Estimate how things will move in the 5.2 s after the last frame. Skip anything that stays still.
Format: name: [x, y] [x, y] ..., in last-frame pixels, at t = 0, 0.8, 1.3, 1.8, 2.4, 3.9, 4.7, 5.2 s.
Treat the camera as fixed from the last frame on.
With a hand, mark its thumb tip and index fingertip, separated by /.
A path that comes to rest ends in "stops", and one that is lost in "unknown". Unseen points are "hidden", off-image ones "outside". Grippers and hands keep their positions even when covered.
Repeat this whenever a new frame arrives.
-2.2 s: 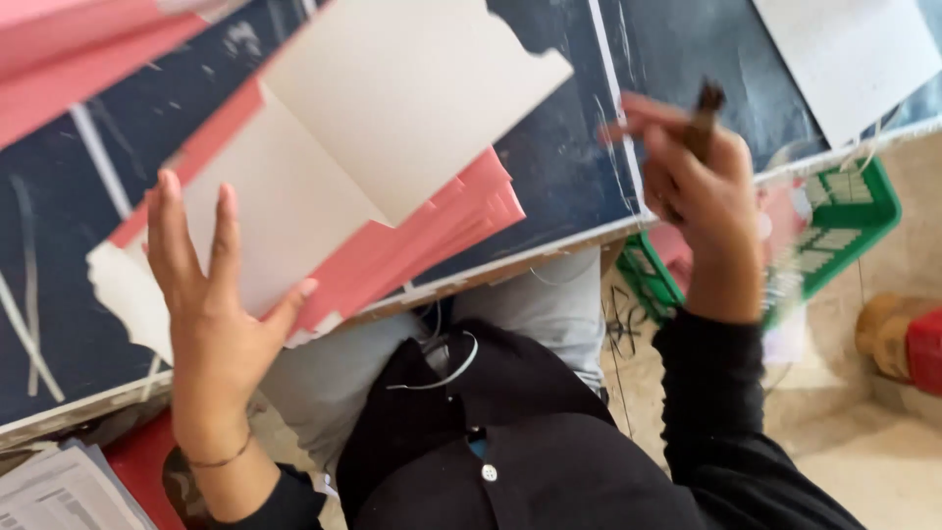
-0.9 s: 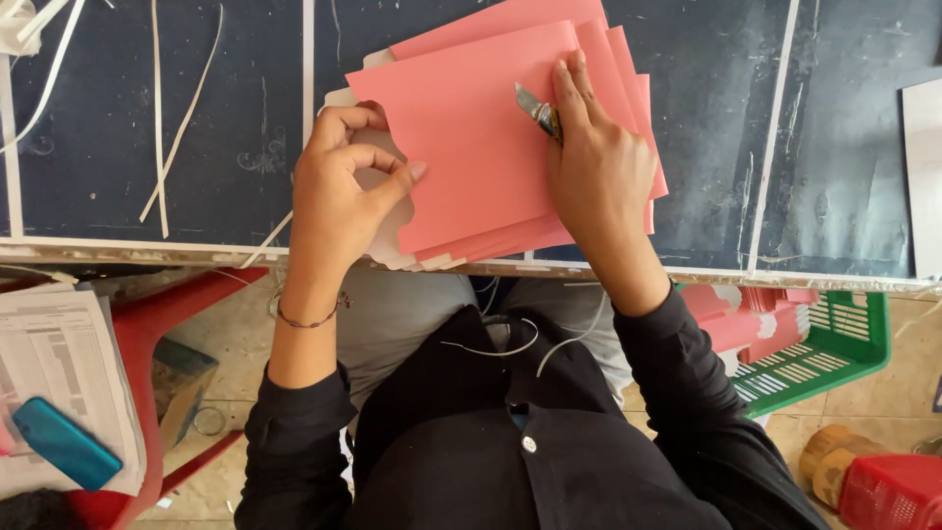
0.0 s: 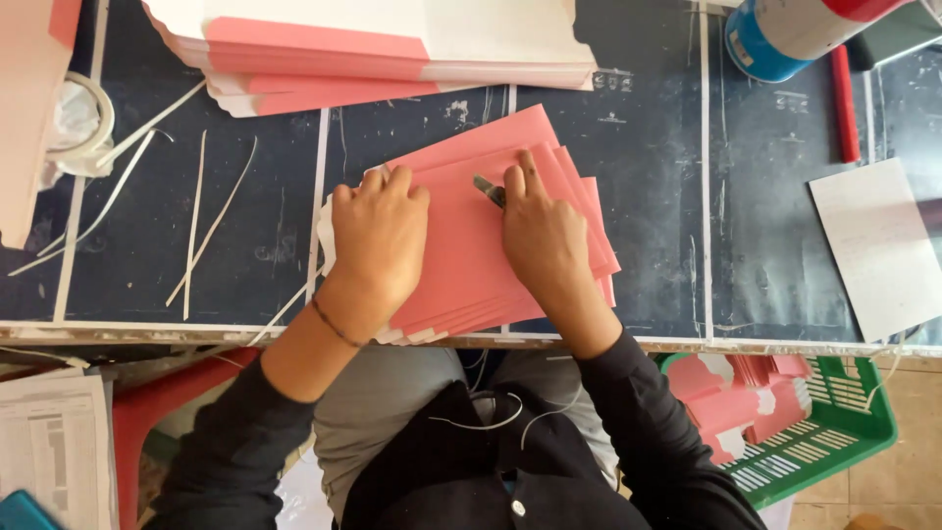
small metal utility knife: [492, 191] [517, 191] [523, 180] [530, 168] [555, 256] hidden [524, 175] [505, 184]
pink and white paper envelope: [459, 236] [461, 254] hidden hidden hidden hidden hidden hidden
pink and white paper envelope: [383, 22] [476, 118] [509, 223] [509, 218] [508, 207] [513, 211] [464, 235] [461, 228]
bunch of white tape backing strips: hidden hidden hidden hidden hidden hidden [607, 141] [547, 157]
left hand: [407, 229]/[413, 213] [389, 194]/[392, 192] [453, 290]/[454, 297] [476, 286]/[489, 235] [479, 279]/[484, 229] [452, 294]/[446, 210] [472, 318]/[447, 217] [423, 248]/[409, 266]
right hand: [515, 201]/[519, 188] [513, 212]/[511, 216] [877, 158]/[880, 131] [535, 186]/[534, 155] [571, 270]/[552, 243] [850, 240]/[840, 231] [525, 196]/[517, 166] [524, 200]/[510, 171]

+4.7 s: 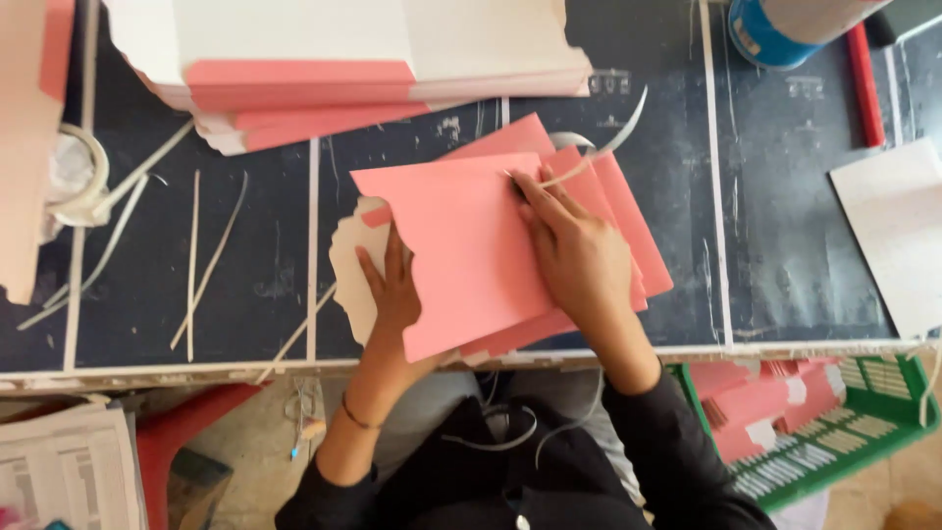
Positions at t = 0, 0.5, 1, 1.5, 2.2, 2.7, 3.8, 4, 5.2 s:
small metal utility knife: [518, 187] [500, 196] [497, 202] [496, 201] [511, 169] [523, 145] [739, 193] [770, 200] [509, 202]
pink and white paper envelope: [368, 32] hidden hidden hidden [505, 240] [491, 234] [526, 229] [518, 215] [458, 258]
bunch of white tape backing strips: [603, 147] [542, 166] [532, 178] [539, 174] [536, 134] [533, 103] [730, 155] [758, 162] [555, 185]
left hand: [475, 335]/[442, 234] [418, 271]/[405, 289] [420, 273]/[397, 295] [372, 104]/[353, 74] [489, 299]/[477, 278] [493, 297]/[488, 243] [457, 306]/[418, 223] [463, 301]/[421, 223] [432, 272]/[415, 289]
right hand: [521, 210]/[511, 178] [521, 211]/[504, 183] [520, 212]/[503, 186] [514, 223]/[501, 187] [865, 134]/[880, 76] [534, 162]/[524, 136] unknown

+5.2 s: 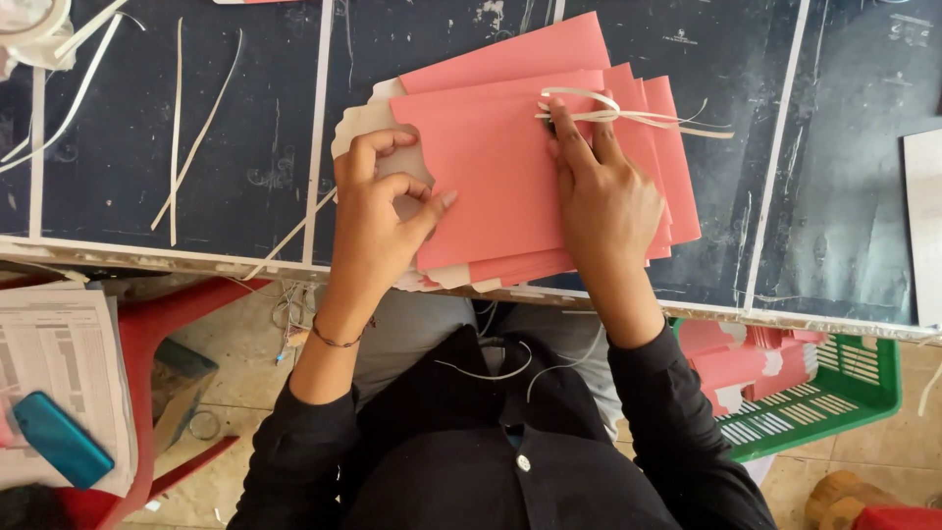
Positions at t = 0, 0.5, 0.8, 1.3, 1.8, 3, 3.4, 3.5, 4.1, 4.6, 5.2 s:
small metal utility knife: [551, 125] [548, 127] [548, 123] [547, 124] hidden [609, 232] [616, 260] [615, 257] [732, 212] [863, 162] [876, 139]
pink and white paper envelope: hidden hidden hidden [416, 3] [553, 139] [549, 153] [555, 155] [553, 155] [562, 156] stops
bunch of white tape backing strips: [606, 112] [606, 114] [608, 113] [606, 114] hidden [678, 184] [679, 229] [680, 220] [941, 157] [818, 164] [865, 106]
left hand: [454, 193]/[433, 210] [453, 200]/[403, 179] [404, 36]/outside [404, 81]/[379, 83] [476, 214]/[477, 186] [511, 233]/[507, 165] [510, 235]/[509, 167] [511, 235]/[510, 167] [479, 243]/[488, 156] [484, 244]/[455, 144] [483, 247]/[455, 146]
right hand: [561, 135]/[557, 101] [558, 133]/[555, 106] [560, 134]/[556, 100] [555, 134]/[554, 103] [612, 138]/[611, 109] [618, 240]/[598, 206] [612, 271]/[603, 234] [607, 262]/[600, 226] outside [844, 154]/[832, 109] [871, 139]/[854, 90]

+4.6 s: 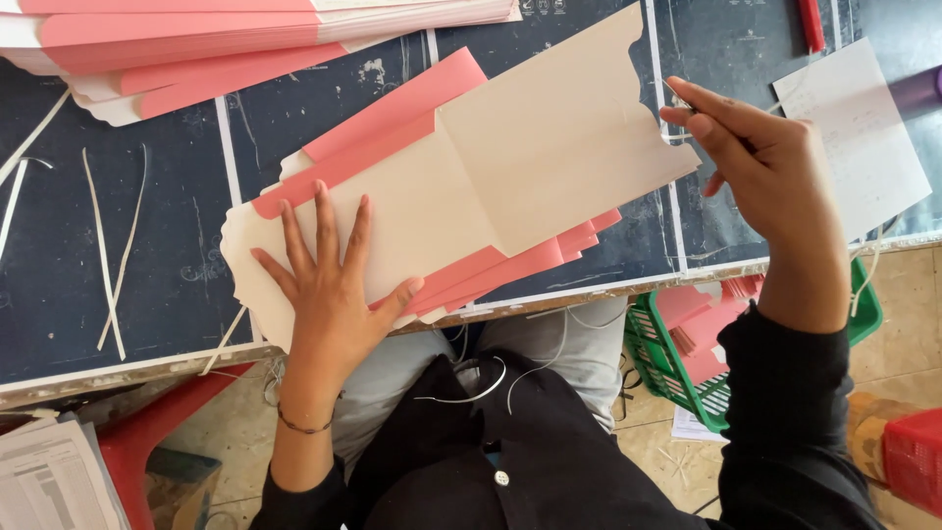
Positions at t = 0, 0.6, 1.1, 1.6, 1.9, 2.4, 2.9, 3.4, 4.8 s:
small metal utility knife: [714, 125] [712, 105] [554, 142] [430, 171] [430, 176] [428, 177] [431, 179] hidden [690, 151]
pink and white paper envelope: [468, 180] [464, 181] [454, 194] [373, 228] [375, 229] [378, 227] [380, 225] stops
pink and white paper envelope: hidden hidden [546, 157] [546, 157] [546, 157] [546, 157] [546, 157] [546, 157] [523, 133]
bunch of white tape backing strips: [680, 135] [694, 81] [577, 117] [483, 147] [482, 148] [480, 147] [480, 148] [496, 142] hidden
left hand: [420, 279]/[367, 197] [421, 282]/[367, 199] [438, 273]/[384, 195] [329, 254]/[315, 203] [355, 262]/[342, 287] [351, 258]/[340, 285] [354, 259]/[339, 282] [429, 220]/[412, 167] [438, 267]/[404, 201]
right hand: [696, 123]/[676, 87] [707, 106]/[683, 69] [523, 156]/[503, 117] [438, 184]/[425, 151] [438, 185]/[427, 155] [436, 185]/[427, 154] [437, 185]/[428, 155] [449, 183]/[435, 150] [650, 145]/[656, 145]

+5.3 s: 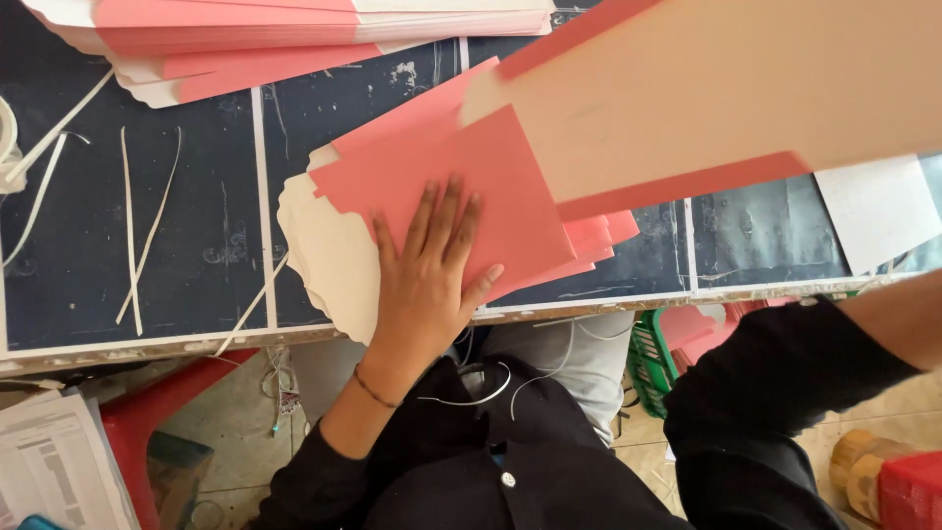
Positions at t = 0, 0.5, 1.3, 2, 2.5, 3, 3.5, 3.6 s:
small metal utility knife: hidden hidden [528, 158] [555, 267] [551, 267] [537, 209] [522, 143] [520, 134]
pink and white paper envelope: hidden hidden [492, 191] [493, 191] [491, 190] [493, 188] [528, 177] [474, 194]
bunch of white tape backing strips: hidden hidden hidden hidden [628, 232] [616, 160] [602, 77] [571, 106]
left hand: [503, 262]/[479, 191] [521, 315]/[531, 299] [493, 253]/[465, 185] [493, 252]/[466, 190] [491, 251]/[464, 191] [433, 289]/[419, 202] [467, 268]/[435, 172] [434, 285]/[436, 174]

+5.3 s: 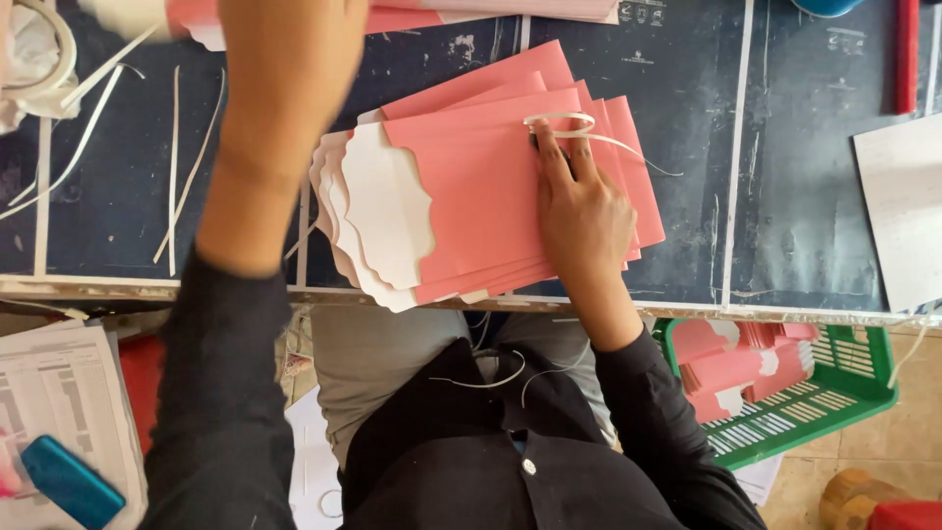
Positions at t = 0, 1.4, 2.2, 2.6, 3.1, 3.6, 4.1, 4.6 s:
small metal utility knife: [536, 140] [577, 248] hidden hidden [514, 148] [509, 151] [508, 156] [507, 160]
pink and white paper envelope: [191, 15] [525, 165] [529, 164] [563, 155] [449, 187] [454, 185] [452, 193] [451, 200]
bunch of white tape backing strips: [577, 130] [640, 216] hidden hidden [596, 129] [591, 137] [578, 141] [575, 148]
left hand: outside [490, 234]/[499, 202] [468, 256]/[440, 141] [502, 248]/[468, 146] [386, 176]/[385, 150] [424, 210]/[398, 230] [429, 218]/[356, 193] unknown
right hand: [555, 156]/[543, 123] [578, 254]/[569, 223] outside/[928, 149] [761, 134]/[776, 84] [524, 157]/[515, 125] [518, 157]/[514, 129] [517, 162]/[513, 132] [517, 167]/[513, 139]

